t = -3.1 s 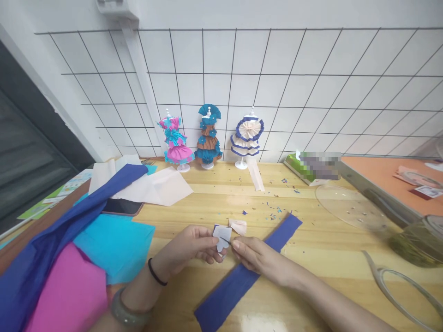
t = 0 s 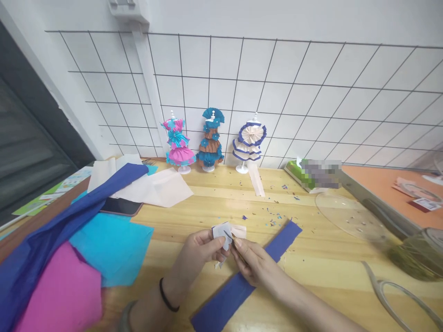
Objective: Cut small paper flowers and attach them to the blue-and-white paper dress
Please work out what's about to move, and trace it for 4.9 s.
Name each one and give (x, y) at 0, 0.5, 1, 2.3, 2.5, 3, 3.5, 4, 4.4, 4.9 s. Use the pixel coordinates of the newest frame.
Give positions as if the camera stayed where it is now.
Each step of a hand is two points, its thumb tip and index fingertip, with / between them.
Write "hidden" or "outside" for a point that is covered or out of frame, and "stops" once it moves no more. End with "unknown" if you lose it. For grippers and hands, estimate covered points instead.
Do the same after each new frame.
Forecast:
left hand: (226, 239)/(230, 245) (227, 239)/(230, 243) (228, 239)/(231, 244) (233, 243)/(234, 247) (232, 244)/(235, 246) (233, 243)/(232, 254) (232, 244)/(232, 255) (232, 243)/(231, 250) (233, 243)/(232, 251) (233, 245)/(232, 253)

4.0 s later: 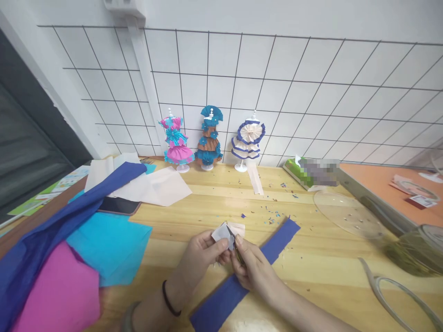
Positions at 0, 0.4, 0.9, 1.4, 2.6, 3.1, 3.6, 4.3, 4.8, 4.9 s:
left hand: (230, 242)/(230, 248) (232, 242)/(231, 250) (232, 244)/(231, 252) (232, 245)/(231, 253) (232, 245)/(232, 254) (232, 246)/(230, 257) stops

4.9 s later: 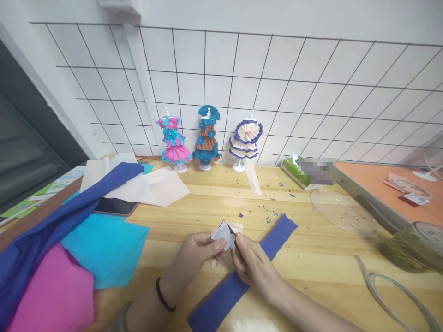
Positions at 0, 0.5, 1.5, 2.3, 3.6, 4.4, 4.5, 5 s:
left hand: (226, 242)/(225, 255) (226, 242)/(225, 254) (223, 239)/(225, 245) (219, 237)/(222, 244) (222, 239)/(224, 247) (219, 238)/(220, 243) (219, 237)/(219, 243) (218, 235)/(219, 240)

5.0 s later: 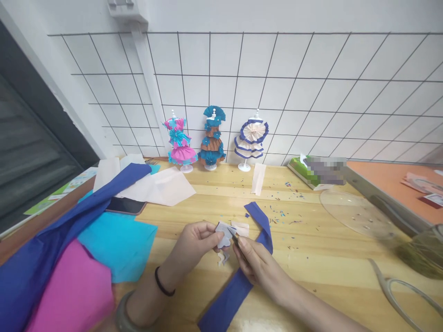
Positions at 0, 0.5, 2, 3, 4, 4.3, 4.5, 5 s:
small black scissors: (235, 238) (233, 238) (234, 239) (233, 244) (232, 245) stops
left hand: (225, 234)/(226, 239) (225, 234)/(224, 239) (231, 243)/(229, 247) (229, 245)/(229, 247) (227, 245)/(228, 249) (228, 244)/(226, 249) (227, 244)/(227, 249) (226, 247)/(225, 253)
right hand: (238, 239)/(238, 261) (237, 239)/(241, 265) (237, 238)/(234, 262) (235, 241)/(236, 266) (235, 244)/(240, 269) stops

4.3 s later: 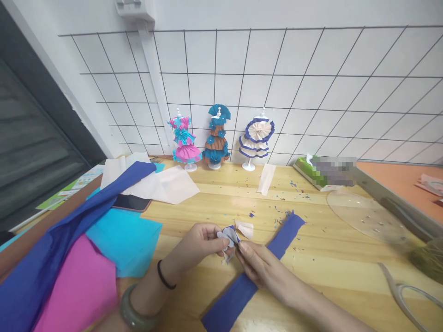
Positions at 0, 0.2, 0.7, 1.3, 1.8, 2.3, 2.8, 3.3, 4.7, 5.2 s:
left hand: (232, 243)/(231, 248) (232, 243)/(231, 248) (231, 245)/(230, 252) (230, 246)/(230, 253) (226, 232)/(230, 242) (228, 236)/(231, 244) (231, 242)/(230, 249) (235, 243)/(234, 251) (231, 236)/(235, 248) (227, 225)/(236, 245)
right hand: (240, 242)/(244, 268) (240, 242)/(245, 268) (240, 244)/(246, 270) (240, 244)/(243, 270) (241, 239)/(242, 261) (240, 240)/(238, 262) (239, 242)/(226, 264) (238, 241)/(235, 265) (240, 237)/(243, 264) (241, 237)/(245, 262)

